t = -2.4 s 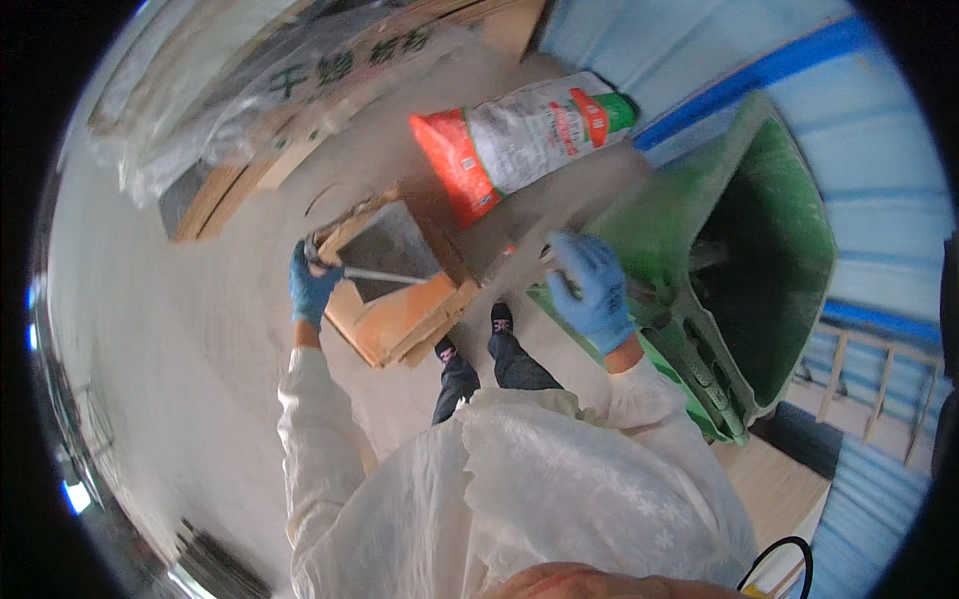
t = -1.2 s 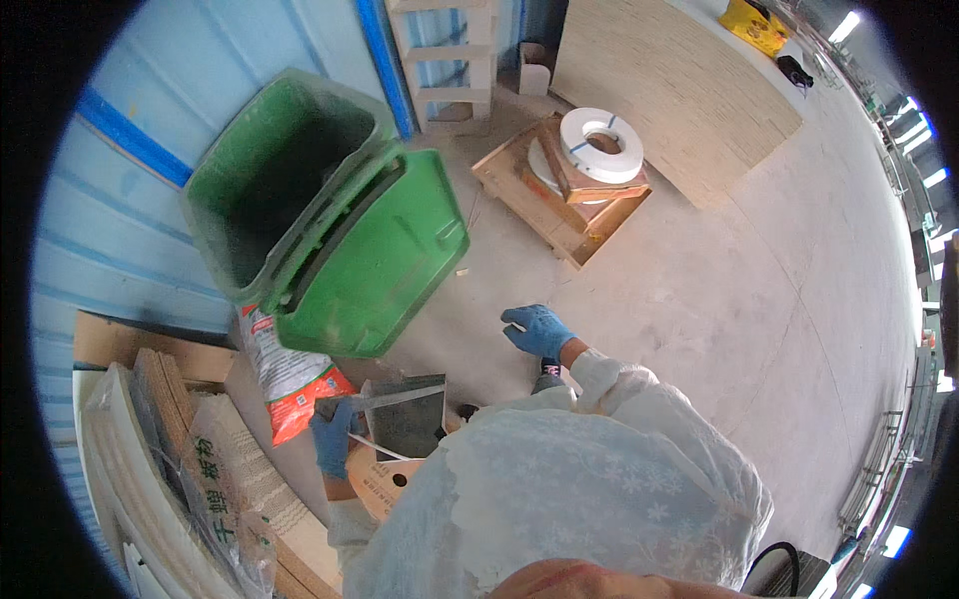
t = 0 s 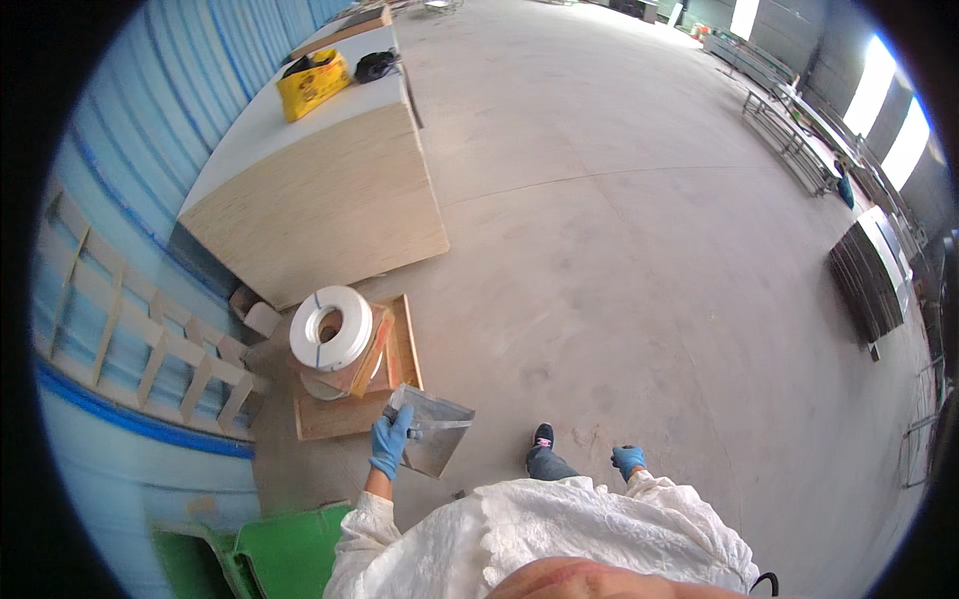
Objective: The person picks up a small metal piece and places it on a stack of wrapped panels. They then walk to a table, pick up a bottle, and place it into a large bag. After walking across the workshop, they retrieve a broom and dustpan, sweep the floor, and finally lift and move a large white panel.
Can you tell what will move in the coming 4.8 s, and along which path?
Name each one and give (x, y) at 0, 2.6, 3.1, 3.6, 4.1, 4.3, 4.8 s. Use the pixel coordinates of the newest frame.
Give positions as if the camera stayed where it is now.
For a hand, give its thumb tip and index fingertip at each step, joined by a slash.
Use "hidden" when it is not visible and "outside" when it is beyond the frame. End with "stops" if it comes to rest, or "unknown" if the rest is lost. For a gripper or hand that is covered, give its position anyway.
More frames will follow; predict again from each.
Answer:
metal long-handled dustpan: (432, 430) (628, 291) (635, 286) (641, 280) (679, 274) (668, 272) (648, 281)
blue and grey work glove: hidden (632, 237) (625, 231) (648, 248) (678, 246) (661, 231) (672, 274)
left hand: (407, 406)/(412, 416) (622, 203)/(616, 209) (610, 201)/(604, 209) (642, 212)/(637, 219) (673, 209)/(668, 215) (652, 193)/(647, 200) (671, 246)/(667, 248)

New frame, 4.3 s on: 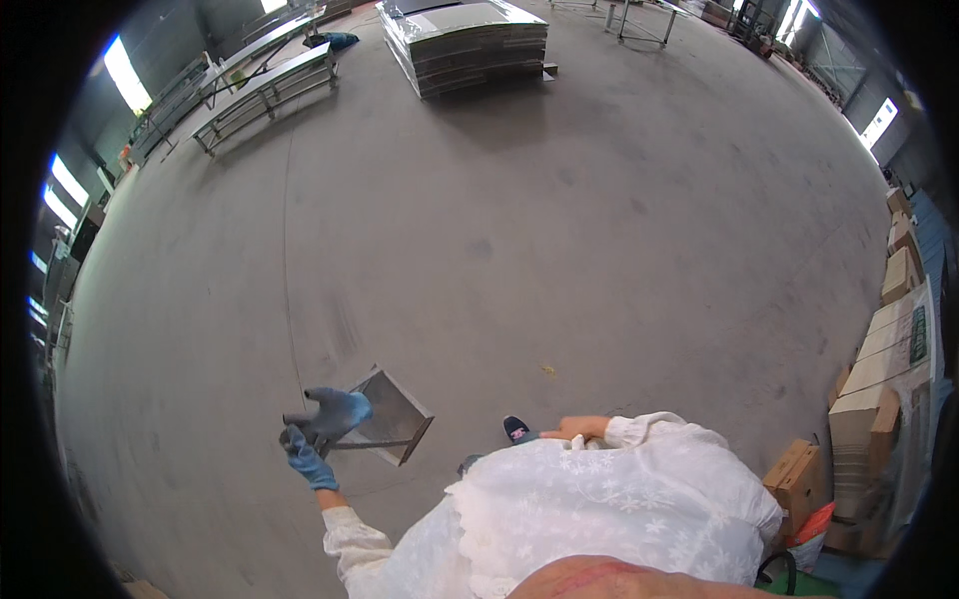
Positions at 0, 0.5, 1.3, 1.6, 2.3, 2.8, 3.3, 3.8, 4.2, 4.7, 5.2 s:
metal long-handled dustpan: (388, 418) (390, 422) (432, 106) (437, 77) (454, 47) (453, 55) (459, 80) (462, 86) (477, 44) hidden hidden
blue and grey work glove: (336, 413) (377, 376) (423, 118) (442, 81) (460, 51) (483, 51) (510, 52) (508, 52) (531, 36) (567, 27) (604, 30)
left hand: (292, 425)/(298, 424) (344, 375)/(345, 378) (396, 102)/(400, 107) (425, 67)/(427, 71) (445, 44)/(446, 47) (448, 51)/(451, 58) (452, 83)/(448, 89) (449, 89)/(443, 96) (495, 44)/(493, 47) (568, 25)/(566, 27) (602, 25)/(601, 25)
right hand: (542, 434)/(557, 436) (545, 387)/(554, 397) (447, 127)/(444, 137) (460, 82)/(453, 90) (475, 52)/(477, 53) (490, 49)/(493, 51) (512, 52)/(516, 54) (512, 49)/(514, 52) (529, 33)/(530, 39) (569, 26)/(564, 31) (606, 37)/(605, 38)

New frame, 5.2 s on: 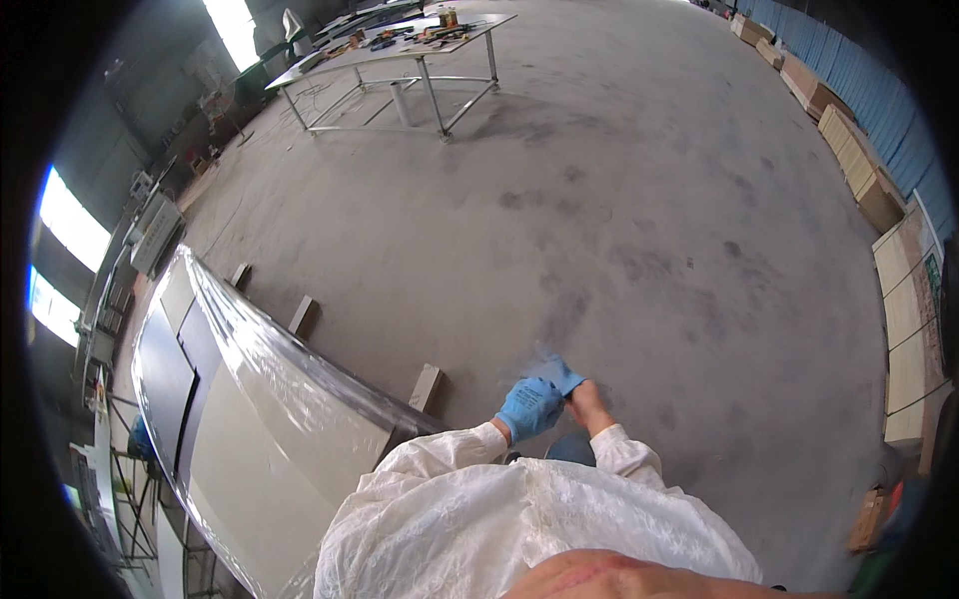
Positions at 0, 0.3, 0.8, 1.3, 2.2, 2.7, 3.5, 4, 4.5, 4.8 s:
blue and grey work glove: (553, 374) (592, 259) (584, 137) (599, 85) hidden hidden hidden hidden hidden hidden
left hand: (557, 405)/(553, 405) (595, 282)/(591, 283) (588, 141)/(585, 145) (596, 88)/(594, 88) (535, 34)/(534, 35) (476, 16)/(467, 14) (447, 23)/(438, 24) (444, 29)/(439, 29) (461, 20)/(462, 15) (467, 12)/(460, 9)
right hand: (566, 383)/(561, 381) (592, 263)/(584, 264) (584, 135)/(574, 140) (596, 85)/(596, 90) (591, 77)/(591, 86) (573, 58)/(574, 61) (556, 50)/(559, 52) (544, 37)/(547, 40) (511, 30)/(512, 33) (489, 26)/(490, 29)

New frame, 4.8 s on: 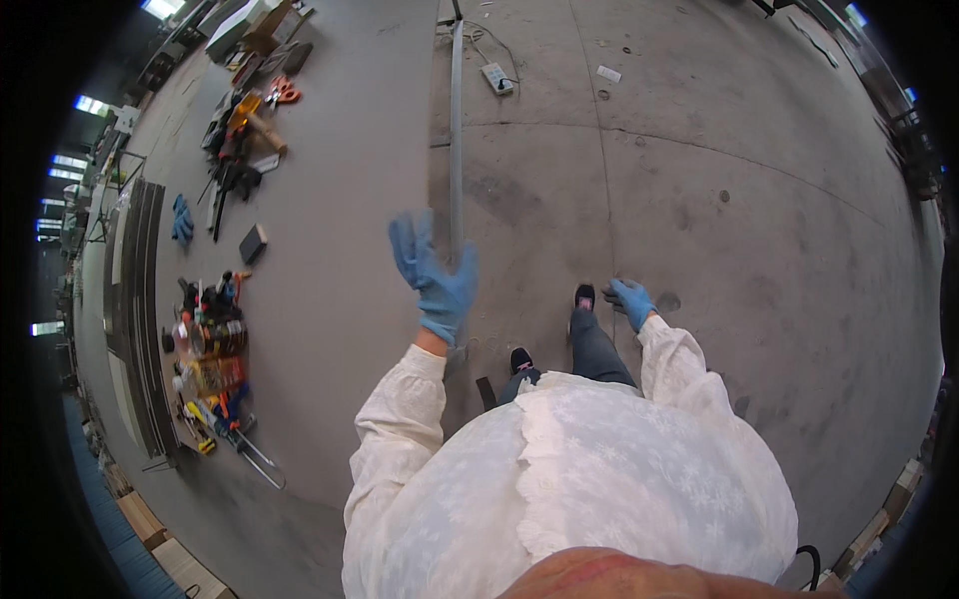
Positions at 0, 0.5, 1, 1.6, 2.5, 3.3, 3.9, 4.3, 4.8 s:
left hand: (461, 250)/(420, 222) (537, 167)/(526, 159) (619, 11)/(612, 12) outside outside outside outside stops
right hand: (613, 281)/(609, 283) (599, 122)/(595, 132) (587, 38)/(588, 42) outside outside outside outside outside outside

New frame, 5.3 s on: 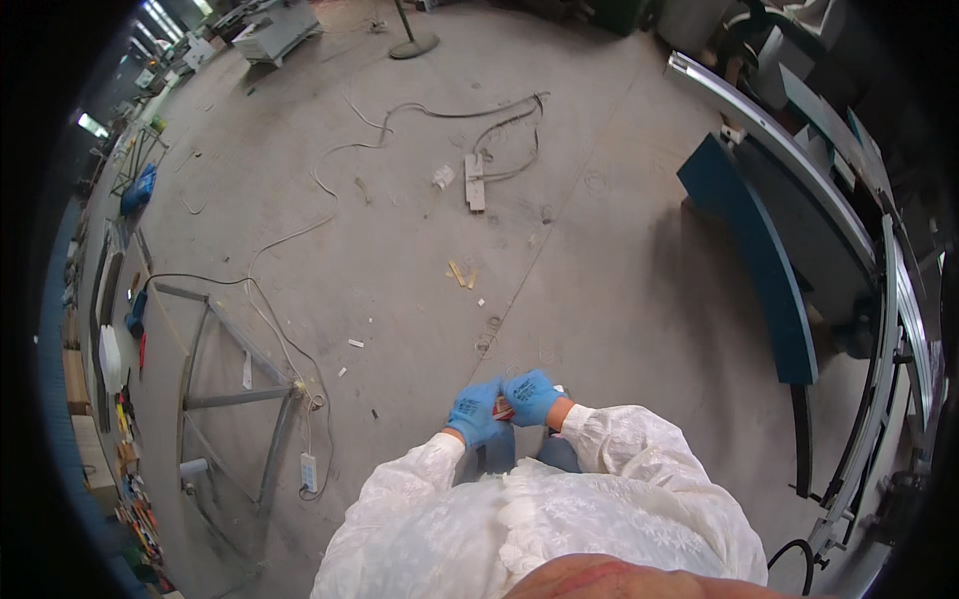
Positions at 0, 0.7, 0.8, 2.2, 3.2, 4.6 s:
small plastic bottle with red label: (505, 404) (414, 581) (416, 586) outside outside outside
left hand: (511, 420)/(503, 381) (429, 576)/(422, 580) (430, 583)/(427, 587) outside outside outside
right hand: (513, 415)/(513, 398) (555, 477)/(562, 458) (556, 480)/(563, 462) (297, 574)/(295, 564) outside outside/(213, 598)

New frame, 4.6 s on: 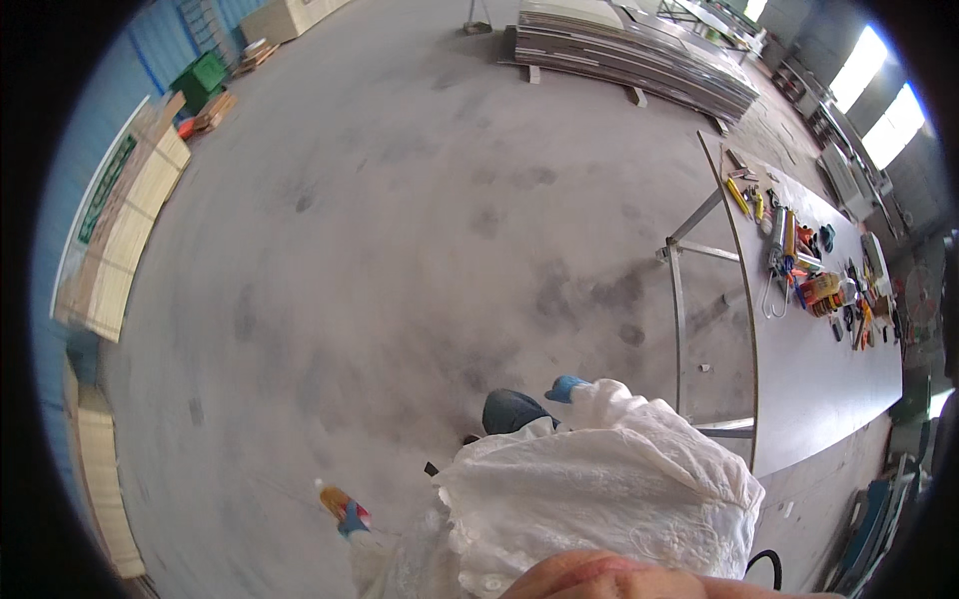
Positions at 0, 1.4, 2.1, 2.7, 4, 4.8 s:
small plastic bottle with red label: (340, 505) (245, 157) (244, 125) (253, 85) (245, 57) (242, 40)
left hand: (351, 495)/(347, 507) (249, 156)/(246, 165) (248, 119)/(244, 127) (255, 83)/(254, 88) (247, 55)/(246, 59) (243, 38)/(240, 43)
right hand: (546, 396)/(555, 392) (362, 157)/(371, 162) (317, 82)/(323, 86) (318, 55)/(324, 57) (287, 42)/(290, 43) (246, 35)/(247, 38)

